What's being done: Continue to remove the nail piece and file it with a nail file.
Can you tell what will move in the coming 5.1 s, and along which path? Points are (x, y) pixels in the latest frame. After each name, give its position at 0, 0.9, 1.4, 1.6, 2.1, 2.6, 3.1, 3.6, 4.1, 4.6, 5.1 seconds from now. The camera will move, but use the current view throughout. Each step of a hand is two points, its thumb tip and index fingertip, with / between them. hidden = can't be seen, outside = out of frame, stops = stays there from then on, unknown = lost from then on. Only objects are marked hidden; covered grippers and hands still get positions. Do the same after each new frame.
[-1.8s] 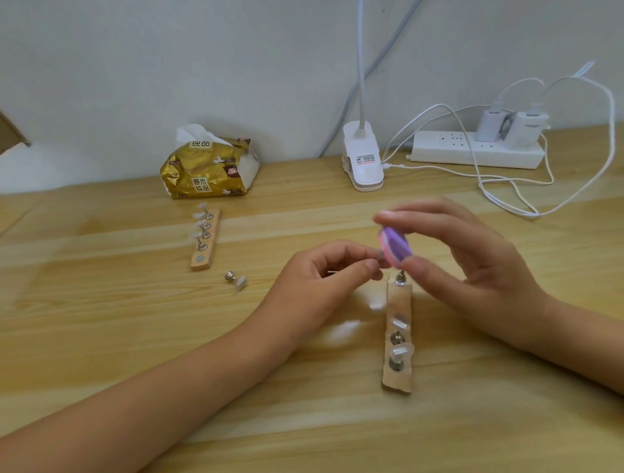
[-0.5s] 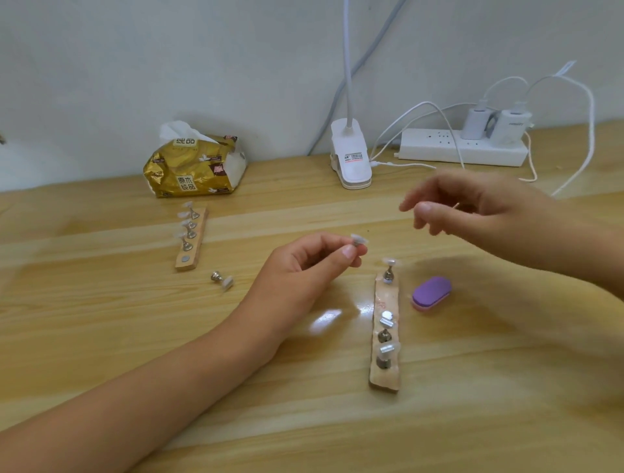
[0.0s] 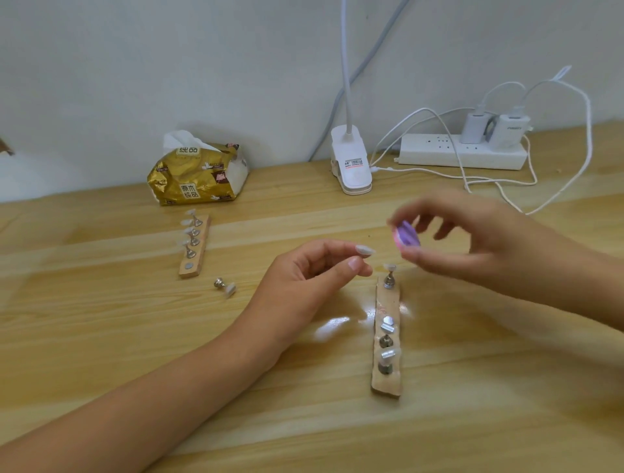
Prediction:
purple and pink nail buffer: (407, 236) (374, 253) (375, 254) (374, 254) (380, 254) (383, 264) (380, 251) (384, 256) (390, 238) (381, 245) (386, 244)
left hand: (362, 262)/(373, 253) (366, 268)/(371, 275) (364, 270)/(368, 282) (366, 271)/(369, 279) (365, 267)/(368, 270) (364, 266)/(367, 270) (361, 263)/(361, 266) (360, 262)/(362, 264) (363, 266)/(360, 264) (365, 270)/(356, 271) (370, 273)/(357, 274)
right hand: (404, 254)/(390, 231) (375, 265)/(357, 237) (375, 266)/(355, 239) (375, 265)/(357, 239) (375, 262)/(360, 245) (372, 273)/(358, 240) (374, 269)/(360, 233) (378, 268)/(359, 236) (410, 228)/(376, 230) (390, 235)/(372, 244) (397, 232)/(374, 248)

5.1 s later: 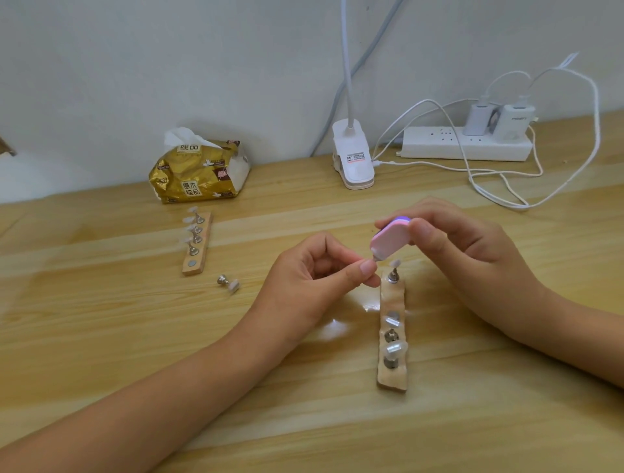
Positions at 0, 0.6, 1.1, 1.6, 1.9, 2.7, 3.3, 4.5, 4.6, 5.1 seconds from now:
purple and pink nail buffer: (391, 237) (411, 210) (389, 231) (381, 242) (387, 239) (381, 240) (373, 249) (387, 244) stops
left hand: (374, 267)/(361, 269) (371, 262)/(371, 253) (368, 263)/(363, 262) (377, 266)/(364, 267) (377, 268)/(370, 268) (375, 269)/(369, 269) (375, 269)/(367, 272) (373, 264)/(365, 266) (373, 264)/(366, 266) (372, 267)/(362, 270)
right hand: (401, 225)/(378, 242) (435, 201)/(406, 196) (411, 219)/(379, 219) (393, 235)/(369, 232) (393, 231)/(371, 233) (396, 233)/(365, 233) (391, 237)/(361, 234) (386, 241)/(375, 240) (384, 244)/(375, 242) (390, 234)/(375, 232)

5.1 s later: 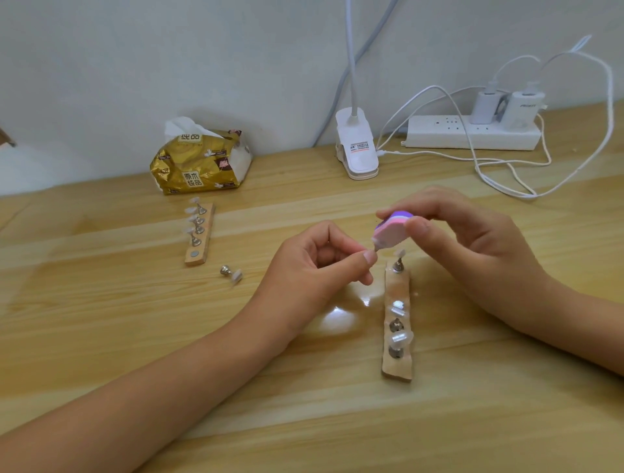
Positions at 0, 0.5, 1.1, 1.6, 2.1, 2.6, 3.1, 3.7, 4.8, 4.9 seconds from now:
purple and pink nail buffer: (393, 229) (381, 235) (394, 238) (394, 226) (403, 215) (384, 233) (389, 237) (393, 237) (392, 240) (396, 232)
left hand: (376, 256)/(367, 259) (379, 256)/(373, 256) (379, 255)/(371, 257) (371, 249)/(366, 243) (372, 249)/(372, 244) (375, 253)/(368, 252) (379, 255)/(372, 253) (378, 259)/(377, 259) (377, 250)/(375, 250) (377, 250)/(375, 248)
right hand: (396, 223)/(380, 220) (398, 225)/(371, 224) (391, 234)/(381, 233) (404, 219)/(386, 215) (422, 202)/(399, 197) (396, 224)/(378, 221) (386, 231)/(385, 233) (394, 228)/(388, 231) (396, 229)/(391, 233) (401, 224)/(395, 228)

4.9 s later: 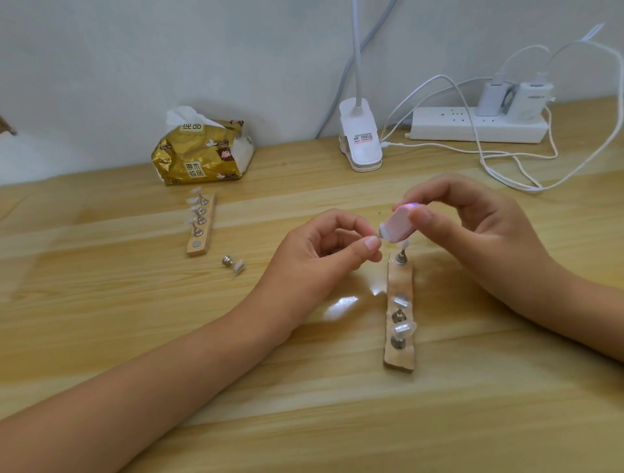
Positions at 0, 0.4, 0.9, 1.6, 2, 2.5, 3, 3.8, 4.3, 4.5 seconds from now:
purple and pink nail buffer: (400, 222) (395, 228) (403, 228) (395, 233) (405, 210) (394, 205) (390, 216) (391, 220) (384, 232) (380, 237)
false nail on metal stand: (380, 236) (380, 234) (383, 239) (380, 234) (360, 222) (362, 222) (360, 224) (371, 232) stops
left hand: (380, 241)/(378, 239) (382, 241)/(382, 238) (384, 243)/(384, 242) (379, 240)/(377, 239) (362, 228)/(368, 226) (365, 230)/(370, 230) (362, 231)/(377, 236) (375, 239)/(374, 242) stops
right hand: (406, 215)/(399, 219) (403, 215)/(397, 222) (403, 214)/(403, 221) (396, 220)/(398, 229) (424, 201)/(405, 190) (415, 212)/(395, 187) (410, 227)/(393, 217) (401, 230)/(381, 212) (398, 234)/(374, 220) (393, 238)/(372, 225)

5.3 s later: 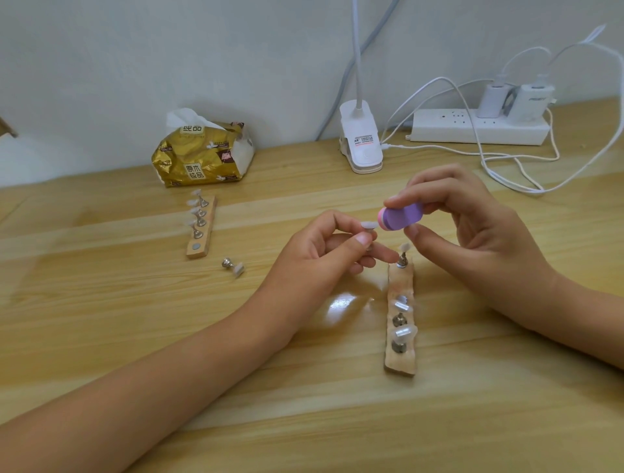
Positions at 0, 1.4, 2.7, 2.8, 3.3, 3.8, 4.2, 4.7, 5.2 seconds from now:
purple and pink nail buffer: (400, 216) (387, 242) (402, 207) (395, 215) (387, 233) (384, 236) (386, 235) (389, 226) (386, 232)
left hand: (371, 236)/(372, 238) (378, 244)/(374, 245) (377, 244)/(373, 244) (376, 243)/(375, 242) (382, 246)/(377, 249) (379, 242)/(376, 244) (381, 246)/(376, 246) (379, 243)/(382, 239) (382, 251)/(386, 246)
right hand: (406, 233)/(390, 205) (396, 245)/(381, 227) (405, 223)/(398, 195) (402, 226)/(384, 204) (395, 240)/(377, 223) (393, 245)/(379, 222) (392, 245)/(378, 224) (407, 226)/(374, 213) (402, 231)/(370, 224)

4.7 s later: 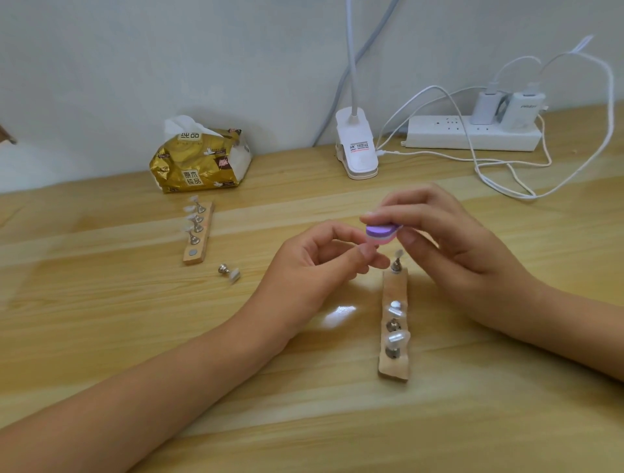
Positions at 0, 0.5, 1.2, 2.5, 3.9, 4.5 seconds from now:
purple and pink nail buffer: (382, 232) (380, 238) (378, 246) (402, 204) (409, 203) (411, 198)
false nail on metal stand: hidden hidden hidden (391, 276) (393, 300) (393, 300)
false nail on metal stand: (394, 321) (394, 321) (394, 321) (394, 321) hidden (357, 253)
left hand: (373, 249)/(376, 244) (375, 257)/(380, 252) (375, 253)/(379, 250) (394, 280)/(399, 273) (397, 322)/(386, 308) (366, 262)/(359, 258)
right hand: (400, 232)/(368, 219) (395, 237)/(364, 230) (394, 239)/(364, 228) (403, 214)/(397, 190) (424, 207)/(398, 192) (419, 208)/(405, 183)

